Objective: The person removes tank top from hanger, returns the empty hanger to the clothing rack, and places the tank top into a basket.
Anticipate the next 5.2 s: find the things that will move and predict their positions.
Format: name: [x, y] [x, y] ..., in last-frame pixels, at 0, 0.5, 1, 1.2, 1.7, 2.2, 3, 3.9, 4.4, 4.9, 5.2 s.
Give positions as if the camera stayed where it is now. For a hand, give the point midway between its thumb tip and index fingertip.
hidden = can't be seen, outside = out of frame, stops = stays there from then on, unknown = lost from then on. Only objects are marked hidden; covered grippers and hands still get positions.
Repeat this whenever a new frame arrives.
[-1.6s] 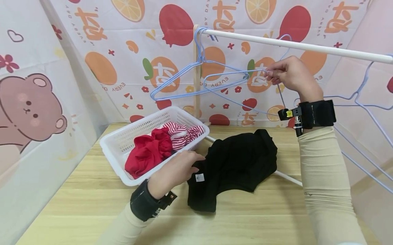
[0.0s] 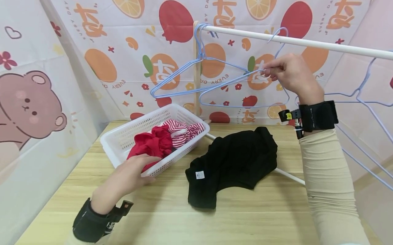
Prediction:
light blue wire hanger: [258, 85] [257, 90] [258, 92] [258, 92] [259, 92] stops
left hand: [148, 172] [140, 176] stops
right hand: [255, 69] [253, 73] [254, 74] [254, 75] [253, 75] [258, 73] [254, 116] [239, 135] [235, 138] [234, 140] [234, 144]

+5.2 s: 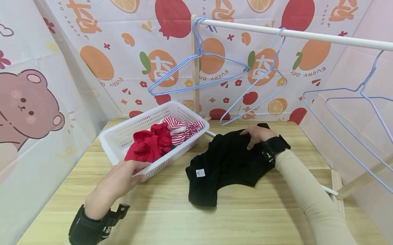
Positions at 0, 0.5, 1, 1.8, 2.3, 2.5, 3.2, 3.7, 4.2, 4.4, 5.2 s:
black tank top: [232, 159] [232, 159] [231, 160] [231, 160] [232, 160] [232, 160] [229, 158] [227, 157] [222, 156] [220, 156] [213, 153]
right hand: [234, 141] [233, 144] [234, 146] [235, 146] [237, 145] [237, 142] [233, 133] [231, 132] [225, 130] [223, 129] [217, 122]

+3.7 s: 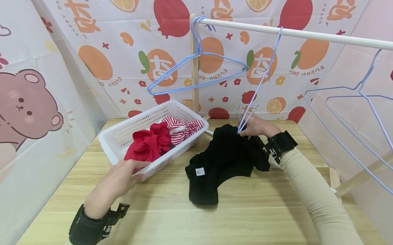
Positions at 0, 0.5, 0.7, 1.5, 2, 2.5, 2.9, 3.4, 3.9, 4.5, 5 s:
black tank top: [226, 156] [221, 155] [219, 155] [213, 152] [210, 149] [206, 147] [201, 144] [195, 139] [190, 133] [184, 123] [175, 110]
right hand: [230, 131] [224, 130] [222, 128] [216, 121] [212, 118] [203, 113] [195, 109] [186, 102] [179, 94] [173, 80] [167, 66]

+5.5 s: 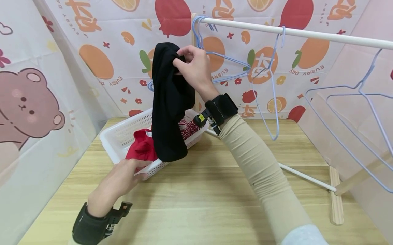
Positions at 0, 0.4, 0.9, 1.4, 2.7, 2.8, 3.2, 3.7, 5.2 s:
black tank top: [170, 99] [165, 95] [164, 99] [162, 109] [167, 124] [167, 125] [166, 126] [158, 128] [155, 138]
right hand: [166, 56] [162, 53] [158, 60] [151, 75] [156, 101] [156, 101] [151, 103] [135, 106] [143, 131]

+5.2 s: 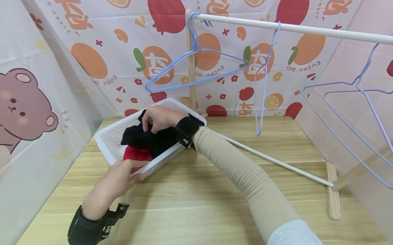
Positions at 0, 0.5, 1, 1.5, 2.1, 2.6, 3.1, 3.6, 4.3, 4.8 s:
right hand: [138, 131] [139, 134] [139, 130] [159, 130] [163, 131] [165, 125] [168, 128] [167, 128] [170, 123] [173, 126]

